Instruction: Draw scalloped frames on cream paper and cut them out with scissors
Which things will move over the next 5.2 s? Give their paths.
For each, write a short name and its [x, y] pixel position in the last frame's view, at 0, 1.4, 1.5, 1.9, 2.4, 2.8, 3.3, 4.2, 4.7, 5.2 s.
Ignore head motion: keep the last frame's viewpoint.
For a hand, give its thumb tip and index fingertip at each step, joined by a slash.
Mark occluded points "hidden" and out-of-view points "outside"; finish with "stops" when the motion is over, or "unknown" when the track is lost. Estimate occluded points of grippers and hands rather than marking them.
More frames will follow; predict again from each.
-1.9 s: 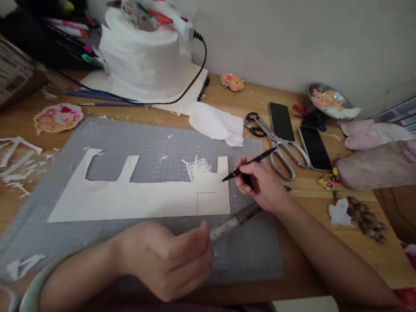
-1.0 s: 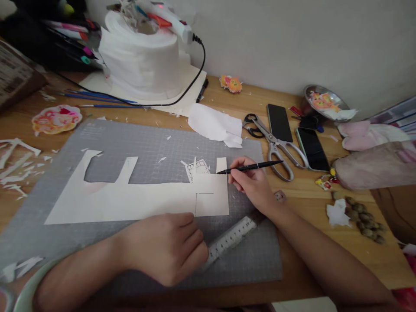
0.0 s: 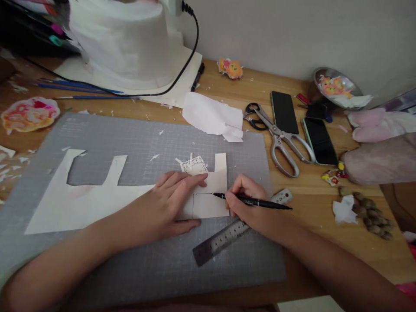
black marker pen: [254, 202] [252, 202] [253, 203] [252, 206] [252, 208] [252, 209] [253, 205] [232, 195] stops
left hand: [196, 216]/[206, 182] [195, 216]/[207, 183] [194, 216]/[207, 184] [193, 214]/[207, 184] [196, 215]/[207, 184] [195, 216]/[206, 184] [195, 215]/[206, 184] [195, 217]/[201, 171] [197, 218]/[203, 170] [197, 218]/[204, 171]
right hand: [225, 194]/[234, 201] [226, 197]/[234, 202] [225, 200]/[234, 204] [226, 203]/[236, 207] [226, 209]/[235, 211] [226, 211]/[235, 213] [226, 208]/[235, 209] [206, 196]/[218, 197] stops

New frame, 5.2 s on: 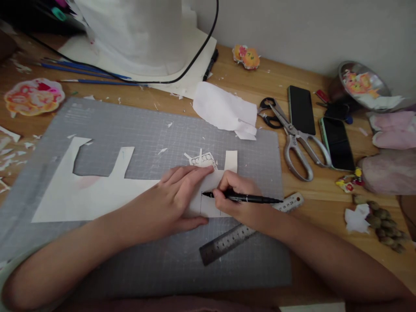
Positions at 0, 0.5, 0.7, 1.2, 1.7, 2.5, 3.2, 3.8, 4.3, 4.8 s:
black marker pen: [243, 198] [244, 197] [245, 197] [247, 198] [249, 198] [250, 197] [249, 197] [252, 197] stops
right hand: [213, 195]/[227, 198] [215, 193]/[227, 197] [216, 193]/[229, 198] [218, 193]/[232, 198] [220, 194]/[233, 197] [222, 193]/[235, 197] [222, 192]/[234, 196] [223, 192]/[235, 196] [225, 192]/[237, 197] [226, 193]/[238, 197]

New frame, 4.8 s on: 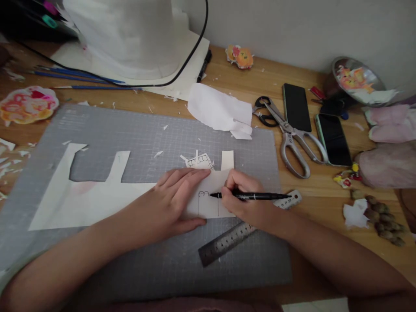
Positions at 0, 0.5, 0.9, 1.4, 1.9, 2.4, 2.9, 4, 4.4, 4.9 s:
black marker pen: [250, 196] [250, 197] [252, 196] [255, 196] [256, 193] [254, 193] [257, 192] [259, 191] [258, 192] [261, 189]
right hand: [223, 193]/[235, 197] [223, 191]/[234, 196] [223, 190]/[235, 195] [227, 192]/[237, 197] [227, 190]/[238, 196] [227, 190]/[237, 195] [230, 190]/[240, 194] [231, 190]/[240, 195] [230, 192]/[239, 196] [234, 189]/[242, 194]

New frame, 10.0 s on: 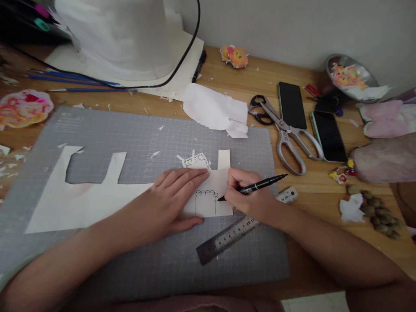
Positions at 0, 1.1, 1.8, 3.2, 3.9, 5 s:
black marker pen: [253, 187] [249, 190] [251, 189] [259, 206] stops
right hand: [227, 192]/[239, 195] [224, 197]/[236, 199] [226, 193]/[239, 195] [231, 201]/[243, 208] [230, 203]/[241, 208] [229, 206]/[241, 210]

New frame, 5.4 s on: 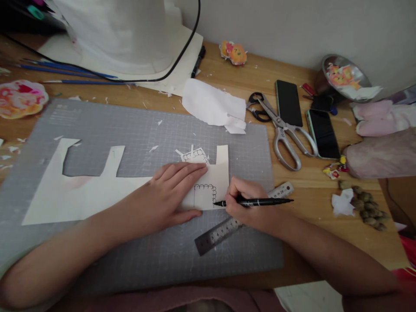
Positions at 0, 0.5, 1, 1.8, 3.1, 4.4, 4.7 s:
black marker pen: [254, 202] [255, 204] [254, 202] [249, 208] [246, 210] [245, 217] [241, 216]
right hand: [226, 202]/[237, 205] [227, 203]/[239, 207] [226, 201]/[238, 205] [221, 207]/[233, 209] [217, 209]/[230, 211] [215, 211]/[230, 215] [212, 210]/[226, 214]

